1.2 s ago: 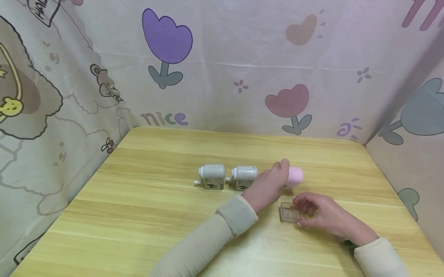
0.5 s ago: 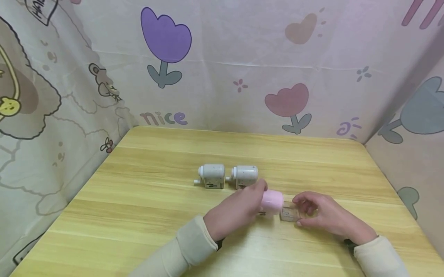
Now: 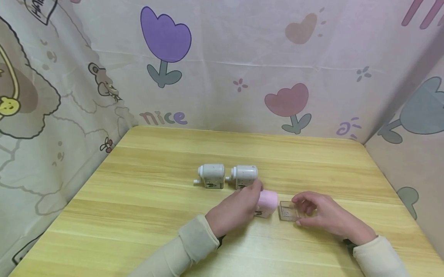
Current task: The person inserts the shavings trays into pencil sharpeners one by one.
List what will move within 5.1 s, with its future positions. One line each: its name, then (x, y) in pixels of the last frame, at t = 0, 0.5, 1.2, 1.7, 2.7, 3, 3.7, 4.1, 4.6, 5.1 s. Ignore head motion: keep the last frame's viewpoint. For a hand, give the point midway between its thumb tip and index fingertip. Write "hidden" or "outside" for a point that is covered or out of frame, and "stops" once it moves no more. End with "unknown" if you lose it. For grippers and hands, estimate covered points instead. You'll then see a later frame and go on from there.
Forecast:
clear plastic shavings tray: (288, 211) (288, 211) (281, 208) (278, 208) (273, 209) (273, 209) (272, 210) (272, 209) hidden hidden
right hand: (292, 215) (292, 214) (285, 211) (281, 210) (272, 209) (271, 209) (270, 208) (270, 209) (264, 204) (262, 203)

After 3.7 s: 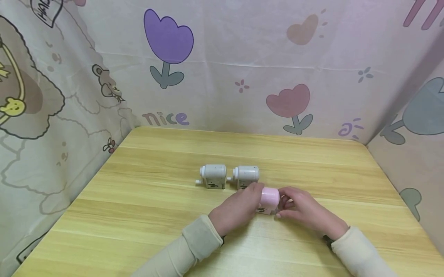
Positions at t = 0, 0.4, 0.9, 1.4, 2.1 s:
right hand: (272, 208) (271, 209) (266, 204) (263, 204) unknown

